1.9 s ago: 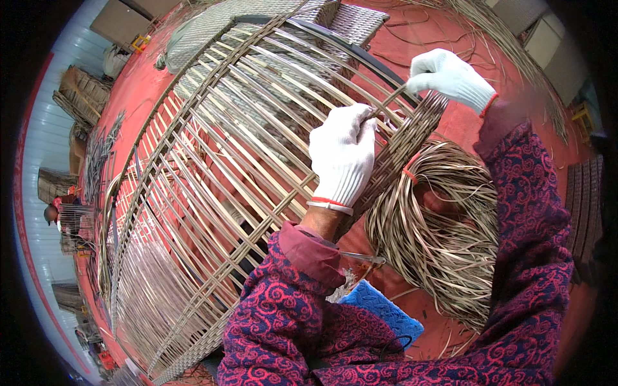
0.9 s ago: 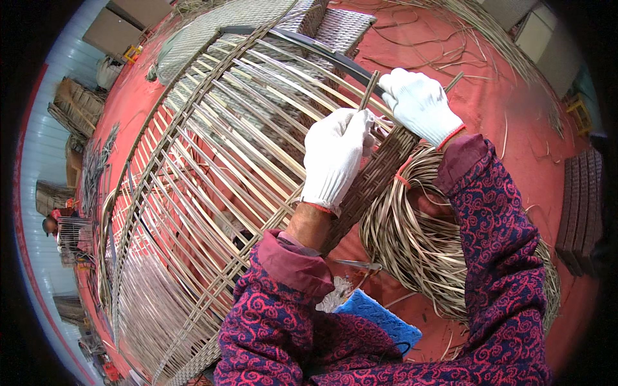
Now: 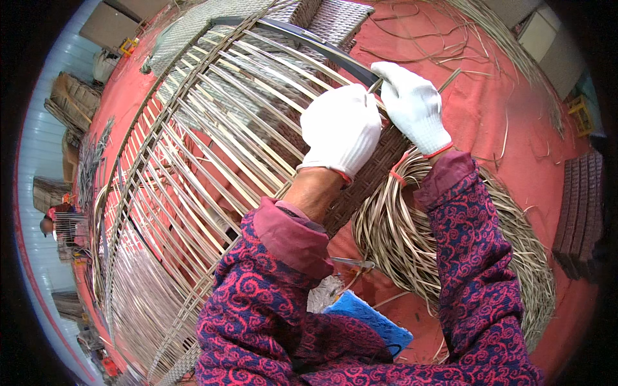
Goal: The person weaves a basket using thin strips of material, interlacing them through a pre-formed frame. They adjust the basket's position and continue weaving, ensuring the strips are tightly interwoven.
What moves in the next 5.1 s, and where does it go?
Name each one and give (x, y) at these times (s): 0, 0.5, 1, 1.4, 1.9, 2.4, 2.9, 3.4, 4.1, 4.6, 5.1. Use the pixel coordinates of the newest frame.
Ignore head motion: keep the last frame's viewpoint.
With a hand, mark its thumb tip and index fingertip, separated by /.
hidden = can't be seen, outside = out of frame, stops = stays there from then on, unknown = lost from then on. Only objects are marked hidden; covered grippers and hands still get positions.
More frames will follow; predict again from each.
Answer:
partly woven basket frame: (210, 181) (215, 184) (208, 189) (196, 193) (192, 187) (192, 215) (182, 248) (169, 236) (179, 214) stops
thin brown weaving strip: (284, 188) (285, 183) (272, 199) (262, 218) (263, 219) (255, 233) (233, 255) (225, 252) (238, 239) (234, 239) (232, 240)
left hand: (368, 103)/(359, 108) (371, 90)/(361, 102) (290, 284)/(277, 246) (277, 303)/(255, 268) (277, 305)/(260, 275) (272, 300)/(260, 279) (258, 306)/(236, 285) (272, 296)/(230, 263) (270, 301)/(249, 281) (269, 301)/(246, 279) (230, 297)/(213, 282)
right hand: (384, 81)/(377, 65) (376, 75)/(371, 66) (416, 69)/(424, 61) (378, 64)/(372, 68) (396, 62)/(392, 76) (416, 53)/(410, 62) (395, 78)/(413, 60) (282, 241)/(276, 216) (319, 191)/(326, 154) (331, 186)/(332, 148) (330, 169)/(334, 152)

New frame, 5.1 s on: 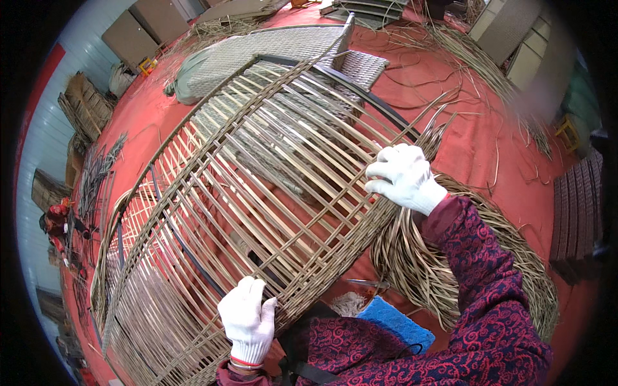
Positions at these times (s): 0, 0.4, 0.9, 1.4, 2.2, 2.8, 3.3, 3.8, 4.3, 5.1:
partly woven basket frame: (232, 217) (211, 232) (222, 207) (230, 188) (233, 181) (268, 185) (290, 169) stops
thin brown weaving strip: (295, 239) (265, 253) (223, 189) (222, 176) (221, 173) (294, 82) (294, 82) (312, 67) (327, 67) (331, 72)
left hand: (274, 302)/(262, 284) (266, 302)/(260, 287) (208, 238)/(202, 218) (199, 237)/(197, 217) (196, 239)/(196, 217) (288, 103)/(291, 92) (320, 73)/(309, 51) (304, 67)/(304, 63) (311, 71)/(303, 87) (318, 74)/(307, 89)
right hand: (370, 187)/(373, 175) (365, 178)/(369, 173) (295, 124)/(312, 124) (298, 123)/(299, 115) (312, 53)/(310, 45) (338, 88)/(342, 81) (338, 79)/(338, 81) (339, 80)/(339, 81) (339, 78)/(341, 80) (341, 78)/(346, 78)

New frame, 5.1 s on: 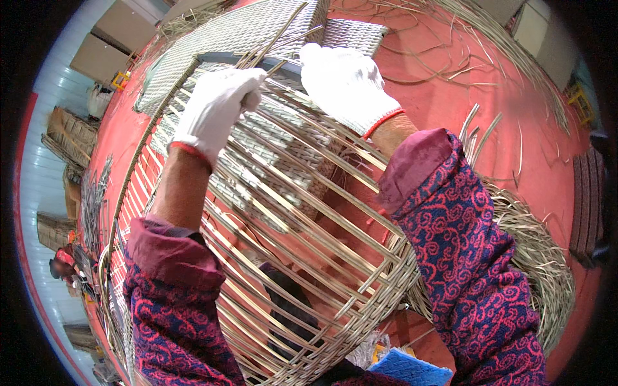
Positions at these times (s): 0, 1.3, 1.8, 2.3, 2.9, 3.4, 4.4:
partly woven basket frame: (251, 222) (264, 213) (231, 230) (205, 228) (207, 224) (209, 228) (173, 251)
thin brown weaving strip: (272, 71) (282, 63) (225, 124) (171, 245) (168, 246) (170, 246) (160, 246)
left hand: (263, 73)/(251, 101) (265, 52)/(256, 58) (217, 167)/(212, 145) (238, 186)/(233, 173) (238, 183)/(229, 163) (239, 183)/(230, 163) (210, 284)/(191, 265)
right hand: (309, 67)/(317, 65) (304, 74)/(312, 69) (293, 65)/(290, 62) (274, 43)/(278, 50) (276, 33)/(276, 35) (281, 32)/(284, 32) (232, 176)/(228, 166)

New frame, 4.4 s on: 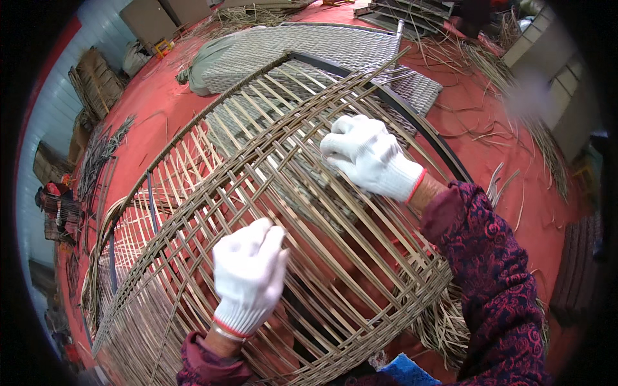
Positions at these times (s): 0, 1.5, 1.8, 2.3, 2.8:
partly woven basket frame: (251, 212) (202, 298) (203, 289) (195, 299) (200, 280)
thin brown weaving strip: (253, 200) (199, 253) (194, 233) (190, 238) (189, 223)
left hand: (284, 252)/(281, 227) (170, 265)/(158, 233) (165, 246)/(164, 224) (184, 251)/(169, 222) (178, 245)/(171, 221)
right hand: (331, 163)/(330, 154) (247, 190)/(216, 167) (235, 171)/(229, 162) (201, 227)/(192, 215) (208, 215)/(205, 206)

